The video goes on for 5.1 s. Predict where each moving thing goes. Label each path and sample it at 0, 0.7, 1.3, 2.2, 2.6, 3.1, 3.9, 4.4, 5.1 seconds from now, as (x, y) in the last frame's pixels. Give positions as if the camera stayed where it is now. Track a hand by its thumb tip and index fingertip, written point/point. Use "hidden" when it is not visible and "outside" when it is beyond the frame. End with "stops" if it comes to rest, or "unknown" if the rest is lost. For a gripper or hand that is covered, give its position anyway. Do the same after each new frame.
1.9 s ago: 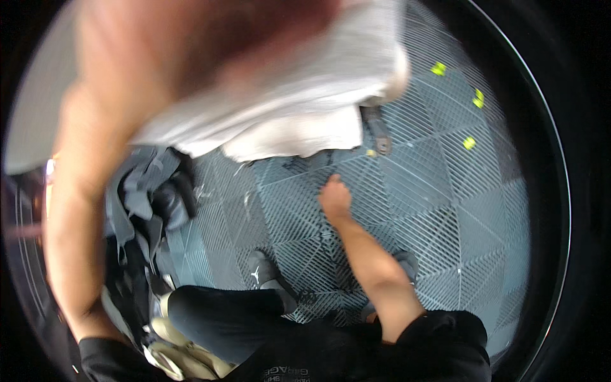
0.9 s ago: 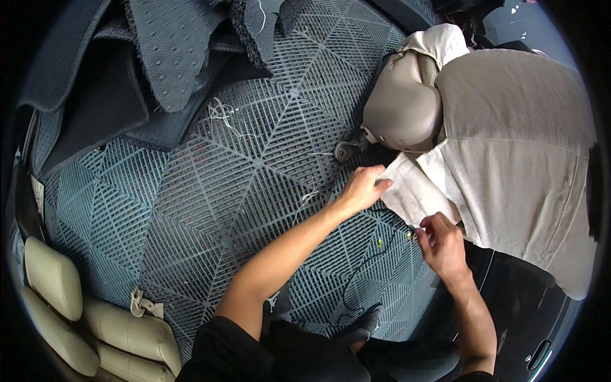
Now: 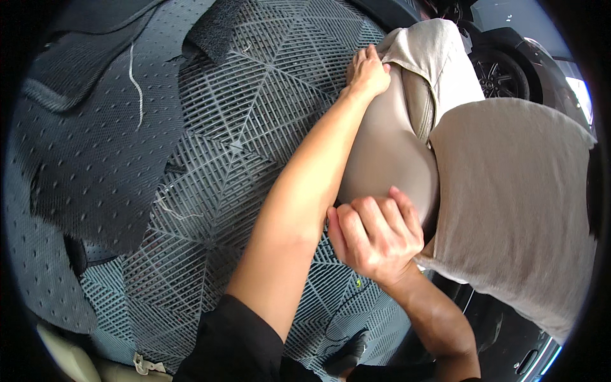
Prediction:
black cord: (332, 301) (329, 245) (324, 271) (413, 227) (398, 173) (414, 163) (405, 168) (409, 172) (471, 173)
left hand: (386, 65)/(370, 52) (349, 112)/(337, 120) (299, 287)/(294, 280) (394, 139)/(367, 129) (416, 109)/(410, 110) (420, 133)/(404, 125) (412, 150)/(409, 145) (413, 149)/(407, 146) (414, 117)/(414, 115)
right hand: (346, 209)/(355, 222) (348, 211)/(361, 222) (345, 205)/(355, 209) (356, 242)/(356, 234) (359, 257)/(355, 237) (377, 206)/(356, 193) (391, 220)/(398, 202) (412, 271)/(406, 248) (491, 315)/(492, 306)

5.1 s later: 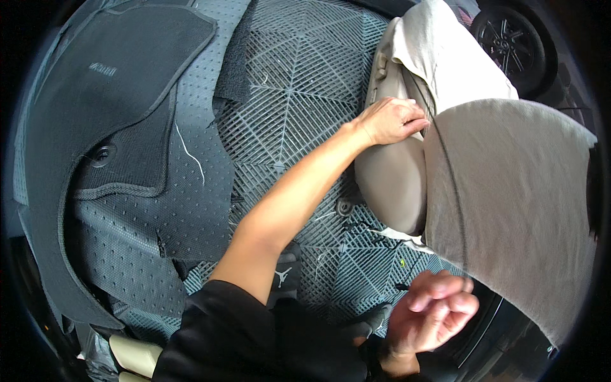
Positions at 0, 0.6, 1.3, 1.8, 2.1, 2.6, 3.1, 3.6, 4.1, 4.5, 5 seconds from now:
black cord: (452, 177) (475, 77) (373, 161) (365, 153) (375, 161) (396, 163) (339, 234) (353, 227) (357, 174) stops
off-white fabric seat cushion cover: (449, 62) (449, 62) (449, 62) (449, 62) (449, 62) (449, 62) (449, 62) (428, 176) (431, 186) (427, 191) (436, 194)
left hand: (417, 116)/(418, 113) (413, 85)/(394, 48) (384, 69)/(397, 65) (375, 78)/(374, 90) (367, 96)/(385, 113) (380, 135)/(396, 142) (356, 206)/(371, 208) (360, 169)/(365, 161) (374, 150)/(367, 145) (378, 161)/(366, 158) (382, 155)/(366, 155)

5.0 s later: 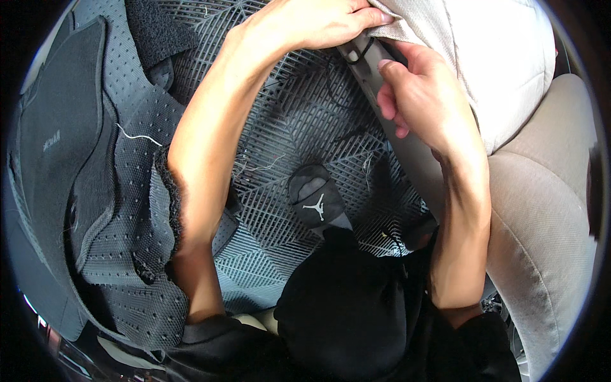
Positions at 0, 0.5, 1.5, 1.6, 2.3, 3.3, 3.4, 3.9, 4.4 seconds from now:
black cord: (361, 55) (361, 55) (361, 55) (361, 55) (361, 55) (359, 80) (364, 50) (388, 39) (342, 62)
off-white fabric seat cushion cover: (487, 57) (486, 50) (476, 36) (471, 34) (465, 48) outside outside outside (447, 1)
left hand: (384, 16)/(362, 25) (380, 19)/(365, 17) (381, 17)/(365, 18) (378, 16)/(364, 18) (376, 24)/(357, 23) outside outside outside outside
right hand: (381, 66)/(378, 47) (388, 86)/(397, 66) (377, 78)/(388, 54) (379, 81)/(389, 56) (381, 133)/(405, 87) (447, 15)/(395, 56) (454, 7)/(409, 32) outside/(477, 13) (338, 72)/(331, 87)

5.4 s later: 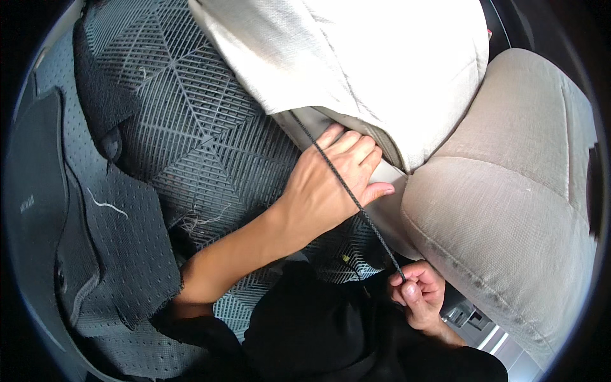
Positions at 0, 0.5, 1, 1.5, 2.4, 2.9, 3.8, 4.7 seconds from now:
black cord: (348, 191) (307, 189) (333, 165) (321, 117) (316, 111) hidden hidden (333, 209)
off-white fabric seat cushion cover: (382, 62) (371, 70) (371, 70) (371, 70) (390, 80) (363, 64) (426, 186) (426, 186)
left hand: (380, 189)/(377, 153) (367, 196)/(374, 153) (316, 138)/(317, 116) (321, 145)/(314, 113) (281, 135)/(311, 107) (317, 161)/(326, 123) (413, 202)/(405, 146) (283, 139)/(273, 102)
right hand: (406, 289)/(395, 282) (384, 239)/(366, 243) (354, 237)/(347, 243) (339, 225)/(351, 181) (319, 129)/(331, 117) (325, 246)/(332, 223) (418, 234)/(415, 222) (369, 174)/(353, 165)

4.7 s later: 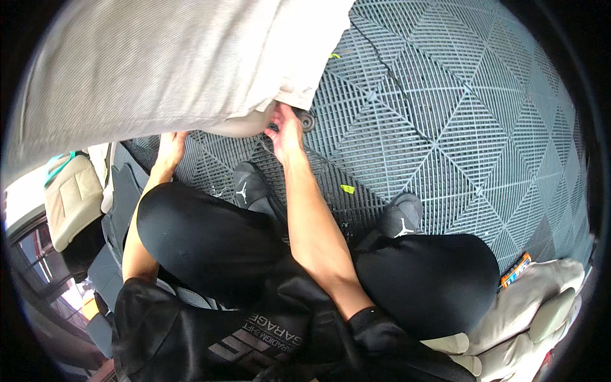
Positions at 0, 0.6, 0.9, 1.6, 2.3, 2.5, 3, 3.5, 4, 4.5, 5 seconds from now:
black cord: (270, 143) hidden hidden (285, 116) (289, 119) (243, 78) (220, 93) (197, 110) (202, 113) (195, 113) (192, 101)
off-white fabric seat cushion cover: (310, 62) (310, 62) (310, 62) (310, 62) (310, 62) (310, 62) (198, 53) (153, 92) stops
left hand: (187, 125)/(184, 113) (179, 104)/(172, 95) (153, 122)/(147, 113) (192, 96)/(184, 84) (206, 89)/(208, 78) (208, 99)/(214, 86) (219, 73)/(214, 58) (187, 101)/(185, 98) (197, 109)/(186, 110) (190, 108)/(198, 107) (191, 99)/(191, 98)
right hand: (284, 100)/(271, 103) (282, 90)/(273, 98) (275, 101)/(267, 104) (295, 91)/(285, 95) (316, 97)/(310, 96) (315, 95)/(308, 95) (321, 91)/(315, 89) (209, 138)/(207, 127) (204, 142)/(200, 131) (202, 128)/(212, 120) (196, 110)/(194, 91)

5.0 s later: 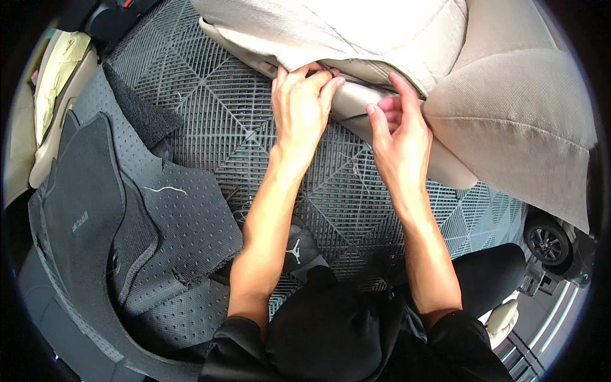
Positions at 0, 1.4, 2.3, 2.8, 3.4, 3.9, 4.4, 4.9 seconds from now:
black cord: (334, 81) (353, 117) (347, 115) (345, 114) (346, 107) (345, 112) (338, 108) (339, 104)
left hand: (341, 79)/(332, 75) (285, 80)/(307, 72) (278, 85)/(315, 68) (269, 85)/(314, 58) (271, 87)/(311, 58) (268, 93)/(307, 59) unknown
right hand: (373, 111)/(386, 85) (350, 102)/(350, 85) (351, 100)/(339, 77) (345, 92)/(343, 72) (345, 96)/(335, 70) (343, 96)/(336, 75) (349, 91)/(339, 78) (343, 77)/(344, 87)

